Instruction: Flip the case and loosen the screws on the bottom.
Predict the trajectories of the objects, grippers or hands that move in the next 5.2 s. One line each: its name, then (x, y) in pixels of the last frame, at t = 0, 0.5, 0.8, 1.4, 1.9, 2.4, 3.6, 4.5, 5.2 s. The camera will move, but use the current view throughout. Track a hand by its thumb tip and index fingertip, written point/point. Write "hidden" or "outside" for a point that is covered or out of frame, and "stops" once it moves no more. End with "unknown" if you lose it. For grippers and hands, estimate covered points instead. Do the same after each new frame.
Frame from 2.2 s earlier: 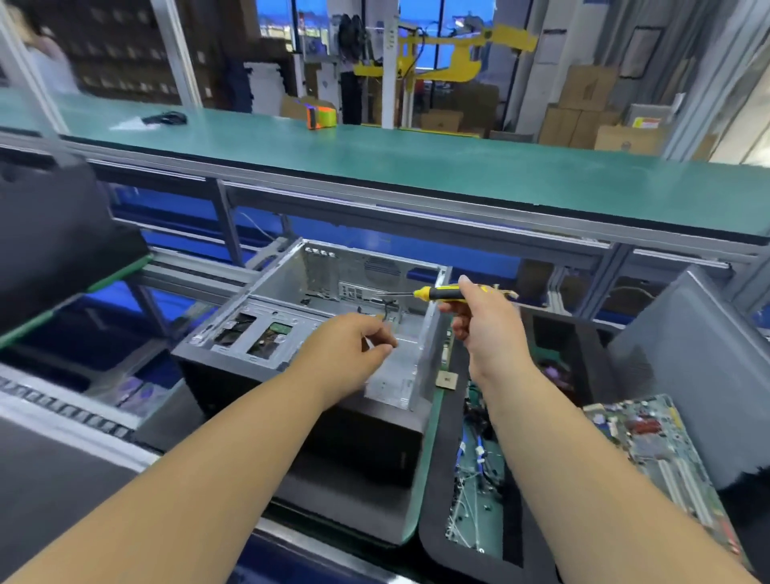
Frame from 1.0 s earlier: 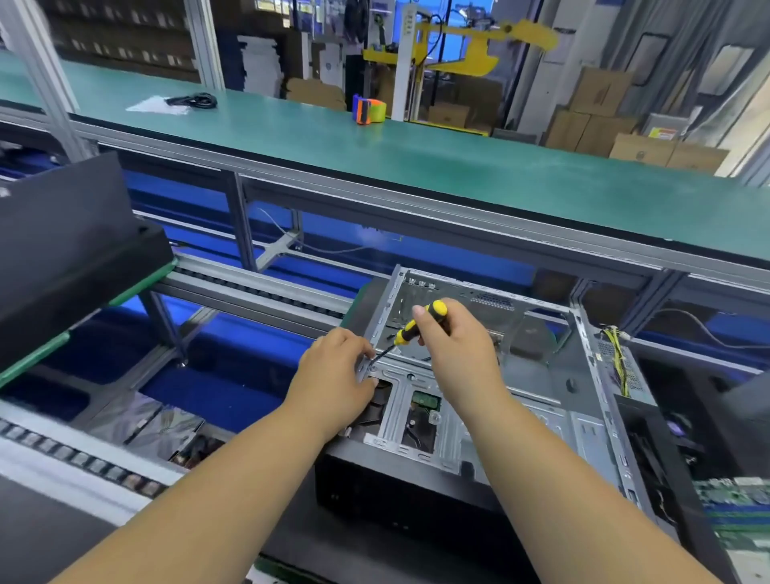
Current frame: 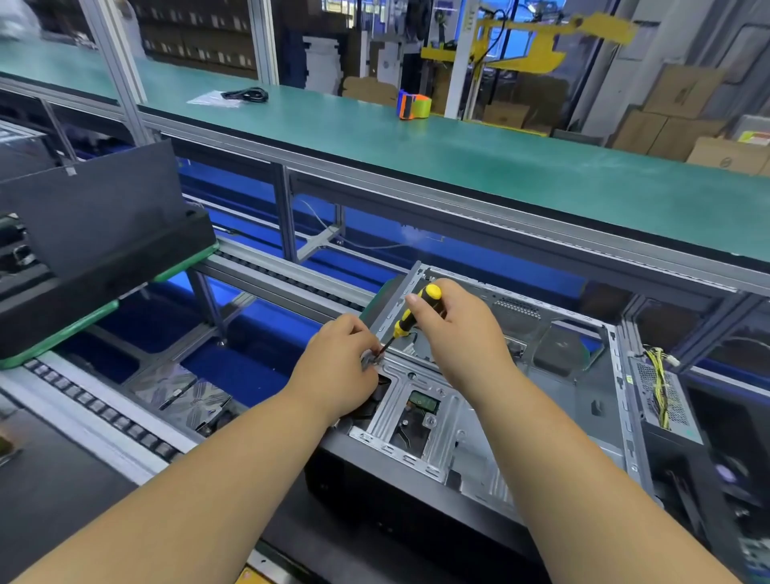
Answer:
yellow and black screwdriver: (407, 321) (388, 305) (388, 309) (384, 308) (383, 307) (381, 304) (381, 309) (384, 302) (384, 303)
right hand: (411, 292)/(423, 315) (381, 281)/(391, 275) (385, 283)/(381, 268) (374, 294)/(365, 258) (365, 289)/(366, 271) (377, 286)/(378, 263) (364, 284)/(364, 268) (386, 281)/(373, 257) (380, 303)/(379, 253)

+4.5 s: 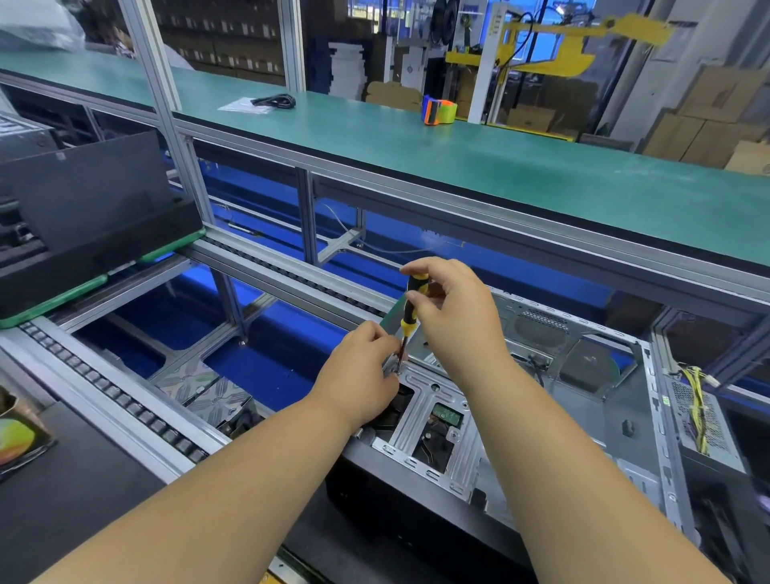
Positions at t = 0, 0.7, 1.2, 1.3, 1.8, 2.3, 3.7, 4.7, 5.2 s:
right hand: (412, 292)/(400, 268) (406, 315)/(406, 264) (406, 318)/(418, 277) (407, 318)/(412, 273) (400, 323)/(423, 276) (400, 322)/(406, 282) (409, 322)/(416, 274) (412, 326)/(410, 275) (416, 321)/(419, 277)

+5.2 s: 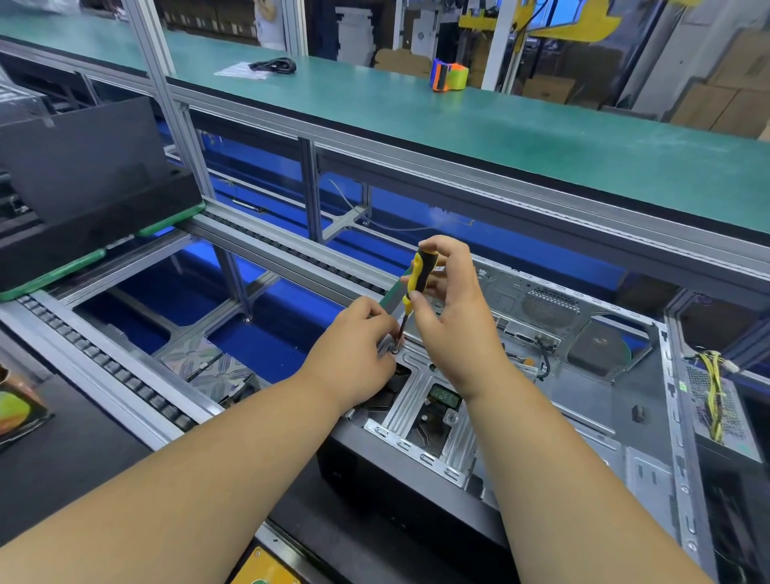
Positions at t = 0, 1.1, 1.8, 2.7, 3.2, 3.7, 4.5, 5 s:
left hand: (388, 351)/(400, 334) (402, 343)/(399, 329) (403, 343)/(402, 329) (407, 348)/(402, 328) (404, 351)/(403, 329) (398, 349)/(398, 335) (401, 341)/(402, 325) (404, 343)/(399, 334)
right hand: (414, 296)/(417, 247) (409, 298)/(425, 250) (420, 299)/(428, 252) (421, 300)/(421, 253) (403, 300)/(413, 251) (411, 289)/(421, 250) (414, 292)/(431, 234) (411, 291)/(427, 245)

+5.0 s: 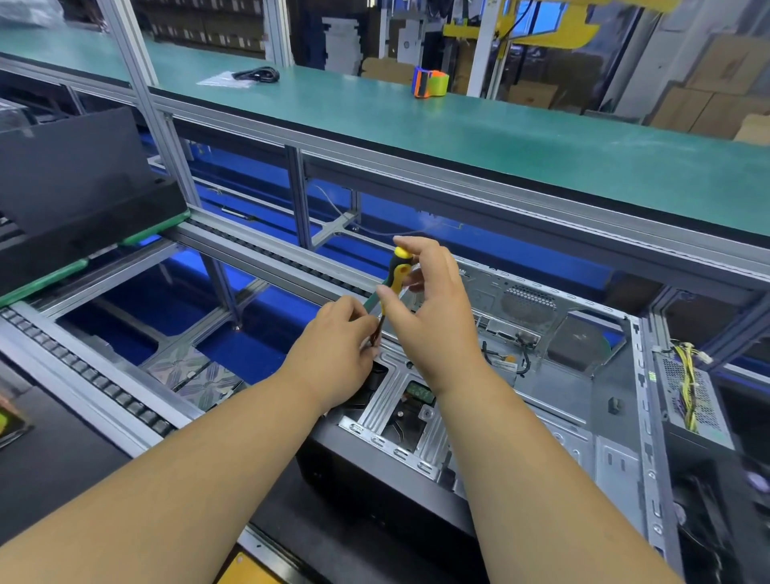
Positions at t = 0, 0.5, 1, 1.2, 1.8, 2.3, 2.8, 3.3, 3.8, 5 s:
yellow and black screwdriver: (392, 284) (391, 290) (390, 288) (393, 289) (398, 290) (388, 290) (390, 291) (384, 290) (387, 284) outside
left hand: (379, 342)/(375, 333) (377, 344)/(378, 329) (374, 346)/(377, 329) (370, 348)/(377, 330) (381, 341)/(376, 328) (371, 350)/(374, 313) (374, 357)/(383, 326) (383, 345)/(385, 325) (385, 344)/(381, 329) (662, 467)/(675, 465)
right hand: (381, 290)/(395, 243) (380, 295)/(390, 244) (386, 297)/(389, 243) (377, 292)/(392, 246) (410, 293)/(395, 236) (376, 290)/(376, 242) (384, 269)/(396, 265) (371, 263)/(389, 259) (383, 266)/(392, 248) outside

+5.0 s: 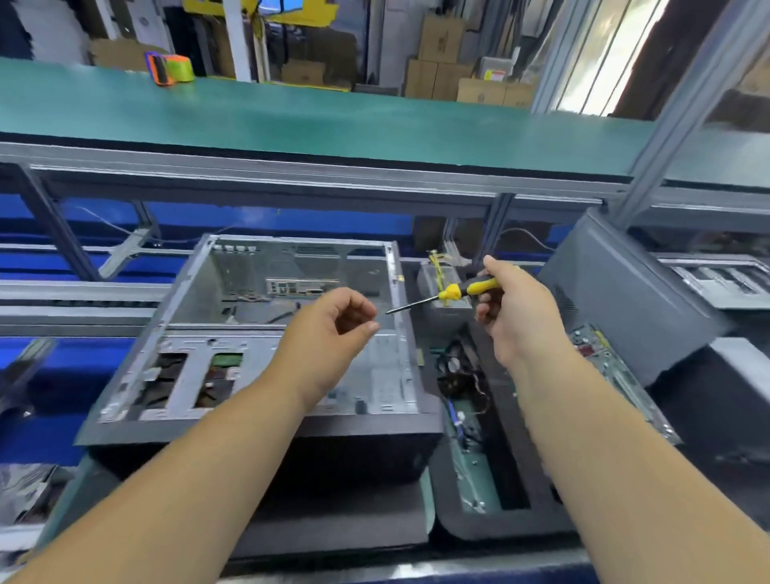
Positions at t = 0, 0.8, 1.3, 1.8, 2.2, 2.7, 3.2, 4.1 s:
yellow and black screwdriver: (458, 290) (561, 312) (414, 287) (247, 295) (174, 313) (147, 325) (105, 312) (105, 313)
left hand: (375, 325)/(375, 319) (501, 384)/(491, 381) (318, 346)/(325, 348) (149, 365)/(148, 347) (139, 384)/(138, 355) (135, 385)/(139, 349) (132, 330)/(141, 314) (176, 364)/(161, 327)
right hand: (484, 258)/(482, 271) (588, 287)/(587, 302) (435, 255)/(443, 273) (261, 255)/(277, 277) (176, 273)/(199, 298) (147, 288)/(164, 305) (83, 289)/(105, 283) (91, 289)/(97, 285)

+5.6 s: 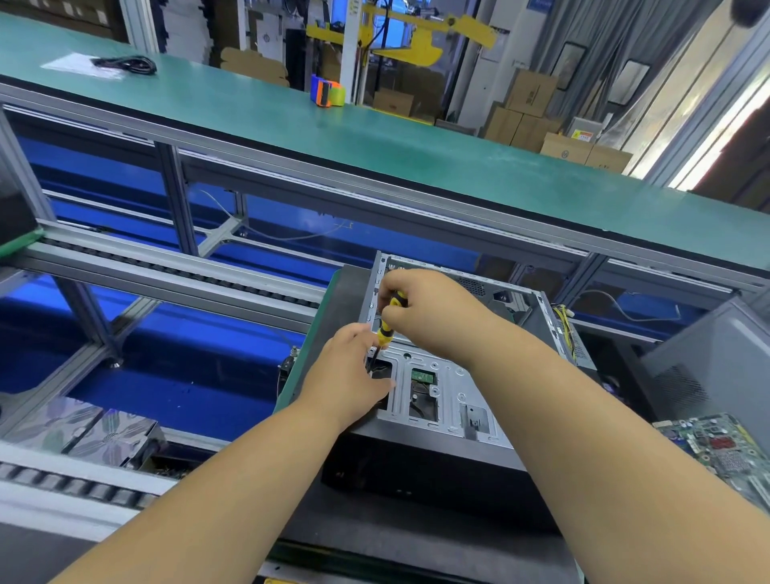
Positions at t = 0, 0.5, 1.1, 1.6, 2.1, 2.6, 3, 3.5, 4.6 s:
left hand: (396, 377)/(384, 342) (396, 378)/(385, 347) (395, 378)/(385, 348) (383, 385)/(379, 333) (376, 386)/(381, 349) (374, 377)/(382, 358) (368, 377)/(379, 375) stops
right hand: (388, 307)/(382, 310) (383, 301)/(387, 294) (384, 301)/(385, 293) (382, 299)/(387, 295) (375, 295)/(391, 292) (376, 299)/(385, 306) (389, 305)/(389, 299) (387, 303)/(388, 296) (372, 299)/(390, 300)

